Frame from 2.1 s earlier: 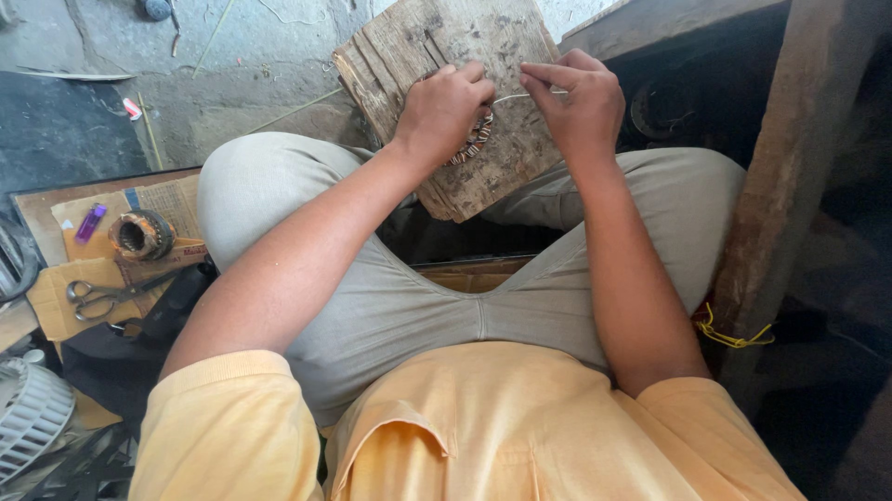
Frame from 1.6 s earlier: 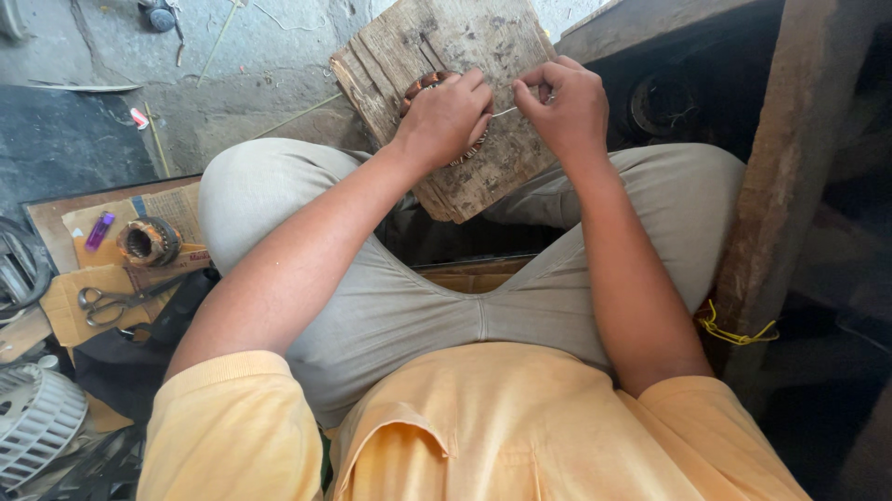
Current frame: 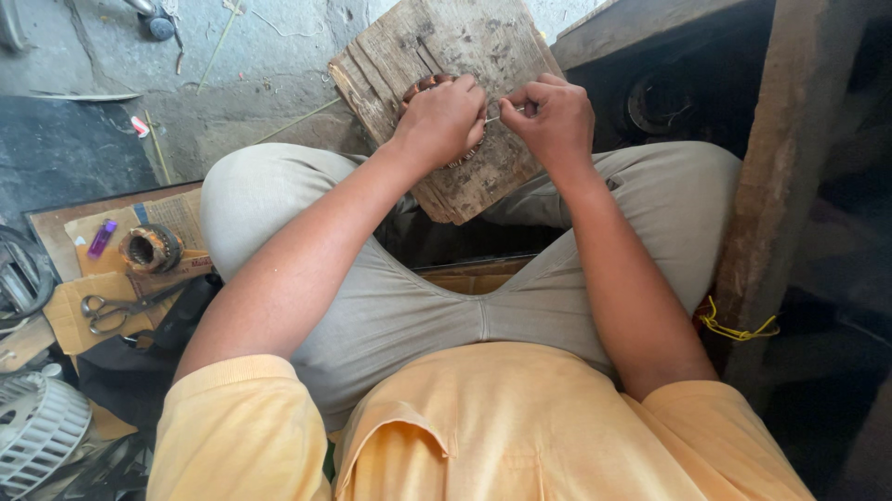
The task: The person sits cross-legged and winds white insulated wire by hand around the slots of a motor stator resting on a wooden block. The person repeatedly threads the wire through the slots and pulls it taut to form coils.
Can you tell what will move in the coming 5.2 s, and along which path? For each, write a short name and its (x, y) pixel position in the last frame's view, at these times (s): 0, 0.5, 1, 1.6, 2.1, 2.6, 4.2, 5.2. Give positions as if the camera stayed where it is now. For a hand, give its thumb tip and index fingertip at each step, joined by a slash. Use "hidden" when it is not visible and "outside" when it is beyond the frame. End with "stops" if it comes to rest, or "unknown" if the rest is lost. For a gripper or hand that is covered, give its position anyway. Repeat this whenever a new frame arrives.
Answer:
white insulated wire: (495, 118) (493, 118) (490, 116) (487, 117) (508, 112) (497, 116) (456, 112) (474, 117)
left hand: (478, 120)/(473, 113) (484, 125)/(477, 113) (488, 124)/(472, 103) (472, 129)/(469, 111) (339, 19)/(346, 33) unknown
right hand: (503, 103)/(513, 103) (503, 103)/(515, 103) (500, 109)/(504, 117) (494, 112)/(500, 113) (536, 82)/(519, 82) (594, 36)/(588, 27) (533, 86)/(515, 88) (512, 108)/(519, 101)

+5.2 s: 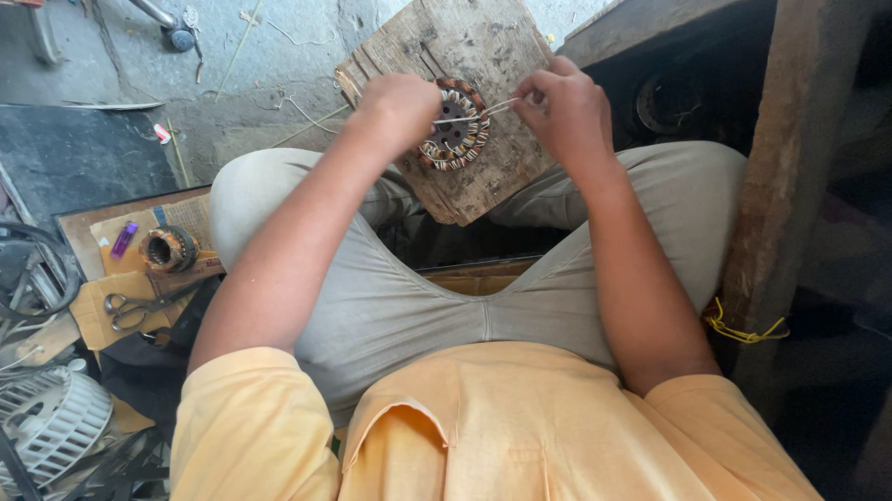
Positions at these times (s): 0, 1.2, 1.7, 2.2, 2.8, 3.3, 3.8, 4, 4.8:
white insulated wire: (481, 114) (465, 116) (470, 116) (484, 112) (497, 105) (497, 104) (494, 105) (494, 110) (482, 112)
left hand: (419, 123)/(426, 122) (408, 115)/(406, 110) (449, 120)/(421, 107) (448, 81)/(465, 60) (485, 113)/(486, 103) (487, 117)/(487, 103) (484, 113)/(483, 103) (481, 107)/(481, 98) (462, 117)/(453, 100)
right hand: (518, 105)/(524, 98) (494, 115)/(499, 109) (492, 114)/(498, 109) (500, 120)/(501, 109) stops

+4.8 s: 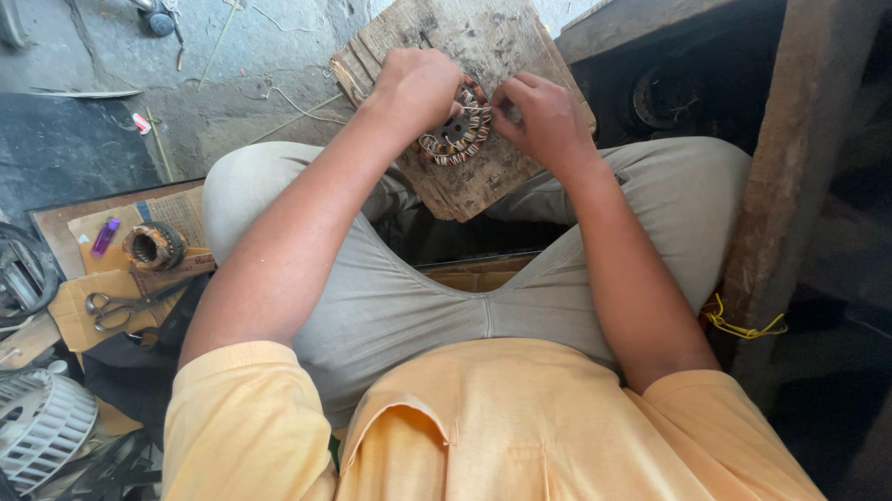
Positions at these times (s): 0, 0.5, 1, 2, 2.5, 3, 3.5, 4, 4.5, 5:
white insulated wire: (477, 107) (473, 104) (481, 88) (486, 86) (505, 83) (522, 66) (521, 67) (486, 90) (494, 84) (482, 85)
left hand: (456, 112)/(447, 95) (454, 110)/(434, 101) (471, 92)/(458, 82) (484, 46)/(470, 57) (476, 60)/(469, 67) (472, 59)/(464, 73) (477, 72)/(466, 83) (471, 70)/(463, 85) (449, 50)/(452, 55) (453, 76)/(446, 68)
right hand: (496, 109)/(500, 103) (494, 113)/(499, 106) (485, 101)/(482, 92) (505, 50)/(485, 65) (558, 40)/(568, 18) (614, 16)/(642, 20) (587, 19)/(586, 52) (497, 49)/(514, 64) (517, 33)/(531, 7) (493, 49)/(495, 43)

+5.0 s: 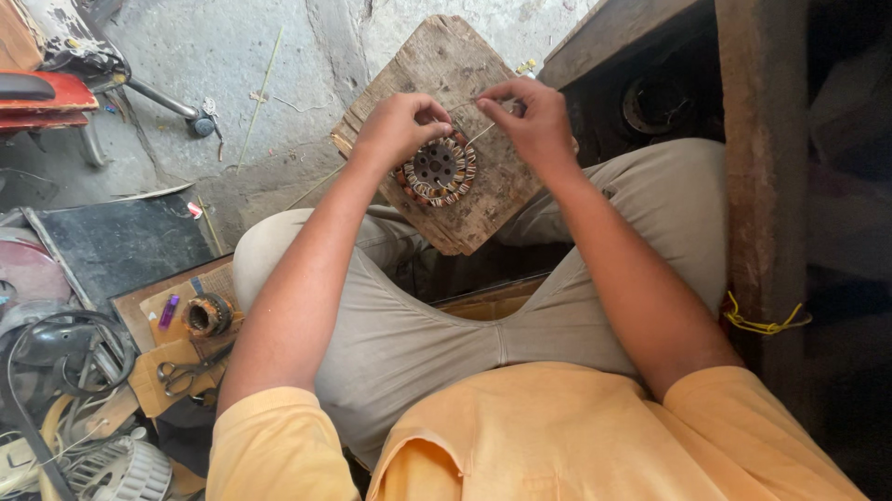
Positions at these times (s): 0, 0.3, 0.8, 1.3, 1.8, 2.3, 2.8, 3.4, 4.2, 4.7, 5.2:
white insulated wire: (478, 135) (483, 136) (476, 146) (476, 146) (477, 147) (477, 145) (443, 141) (490, 142) (488, 140) (456, 142) (460, 144)
left hand: (452, 132)/(446, 126) (471, 185)/(433, 104) (460, 205)/(449, 117) (450, 145)/(453, 126) (451, 166)/(452, 144) (459, 161)/(456, 159) (108, 51)/(107, 38) (440, 148)/(431, 132) (439, 181)/(437, 182) (57, 110)/(71, 83) (349, 108)/(312, 77)
right hand: (481, 105)/(483, 99) (500, 108)/(502, 103) (490, 121)/(500, 120) (488, 131)/(498, 130) (490, 124)/(491, 117) (485, 140)/(488, 130) (498, 117)/(495, 129) (523, 78)/(513, 90) (507, 98)/(497, 79) (503, 121)/(493, 116) (488, 127)/(494, 118)

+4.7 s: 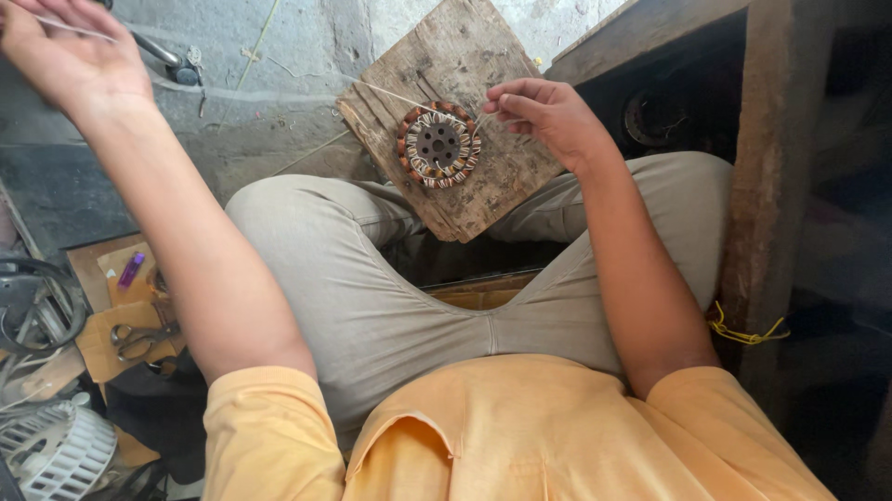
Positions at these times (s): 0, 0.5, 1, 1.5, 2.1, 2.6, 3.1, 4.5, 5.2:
white insulated wire: (453, 118) (458, 122) (473, 118) (462, 136) (458, 132) (535, 98) (485, 116) (480, 117) (487, 110)
left hand: outside (342, 66)/(305, 25) (426, 131)/(430, 132) (413, 169)/(424, 177) (429, 137)/(440, 145) (383, 66)/(391, 70) (477, 65)/(473, 70) (476, 94)/(472, 102) (470, 131)/(463, 122)
right hand: (506, 103)/(496, 96) (489, 107)/(496, 99) (491, 99)/(500, 96) (494, 114)/(497, 109) (467, 143)/(459, 125) (661, 27)/(645, 50) (507, 83)/(502, 82) (486, 95)/(485, 80) (507, 77)/(514, 73)

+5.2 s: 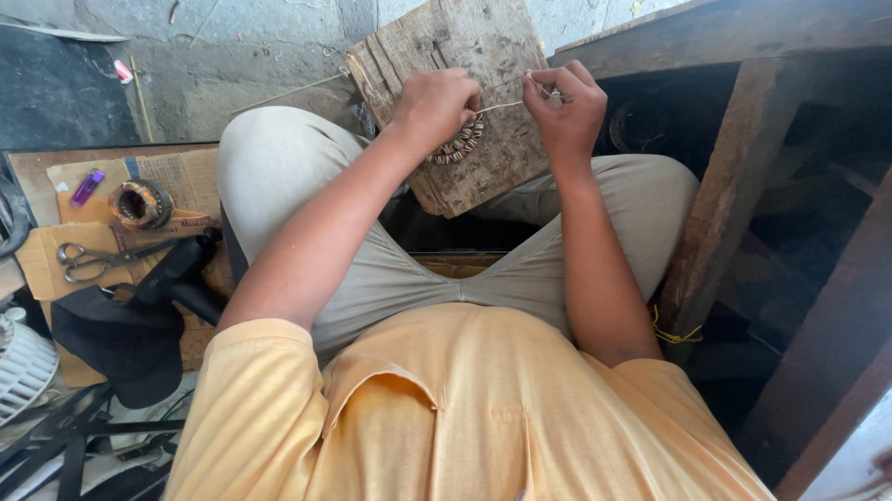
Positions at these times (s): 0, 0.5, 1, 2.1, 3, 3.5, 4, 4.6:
left hand: (472, 119)/(467, 108) (475, 111)/(470, 103) (488, 101)/(478, 89) (482, 81)/(477, 78) (469, 115)/(471, 105) (469, 123)/(471, 109) stops
right hand: (527, 78)/(534, 75) (524, 84)/(527, 75) (516, 91)/(519, 84) (506, 91)/(510, 82) (512, 106)/(511, 101) (508, 113)/(506, 108) (513, 108)/(513, 102) (513, 107)/(516, 102)

